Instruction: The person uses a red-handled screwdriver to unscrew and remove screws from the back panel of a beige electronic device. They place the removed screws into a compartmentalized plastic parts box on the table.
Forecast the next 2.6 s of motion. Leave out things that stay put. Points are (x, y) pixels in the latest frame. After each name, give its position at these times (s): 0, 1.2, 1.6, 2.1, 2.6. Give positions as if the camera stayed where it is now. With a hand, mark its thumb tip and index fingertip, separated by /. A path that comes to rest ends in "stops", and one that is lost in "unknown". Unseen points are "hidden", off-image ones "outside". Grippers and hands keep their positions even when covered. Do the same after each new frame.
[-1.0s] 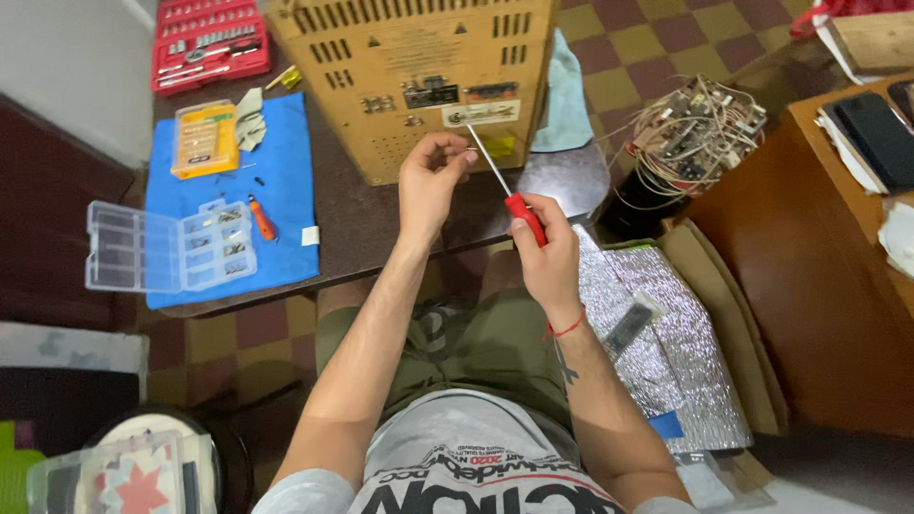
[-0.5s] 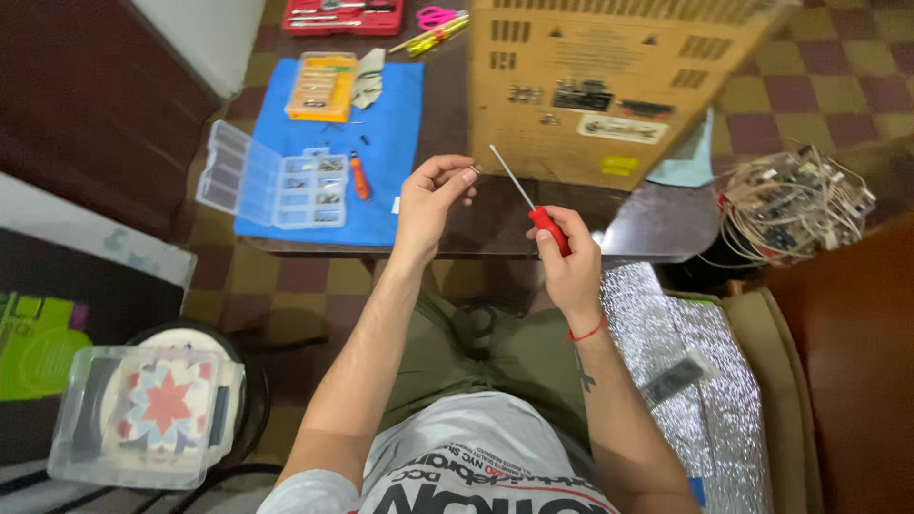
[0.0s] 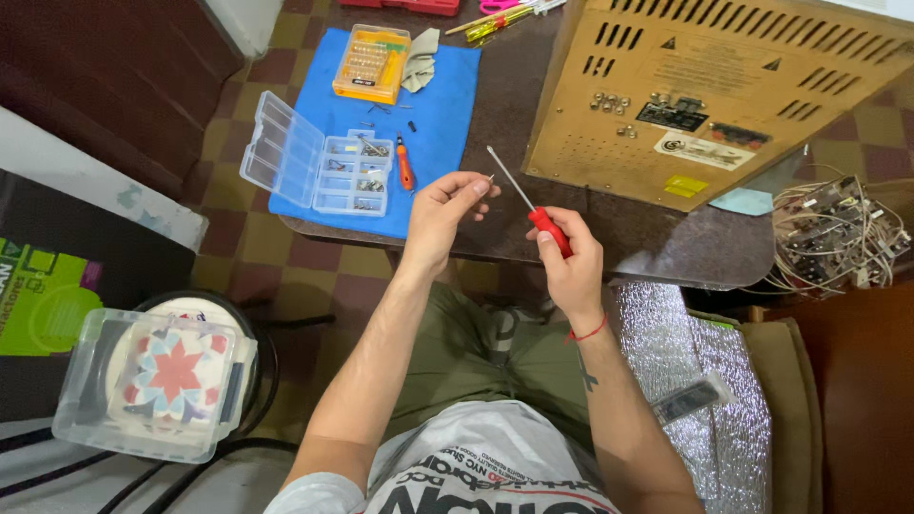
red-handled screwdriver: (540, 217) (475, 179) (450, 159) (443, 166) (443, 166)
left hand: (483, 183)/(489, 178) (382, 174)/(383, 169) (409, 204)/(414, 200) (462, 184)/(477, 171) (568, 182)/(541, 122)
right hand: (544, 233)/(540, 211) (468, 193)/(473, 165) (443, 176)/(445, 151) (542, 195)/(538, 177) (668, 225)/(737, 198)

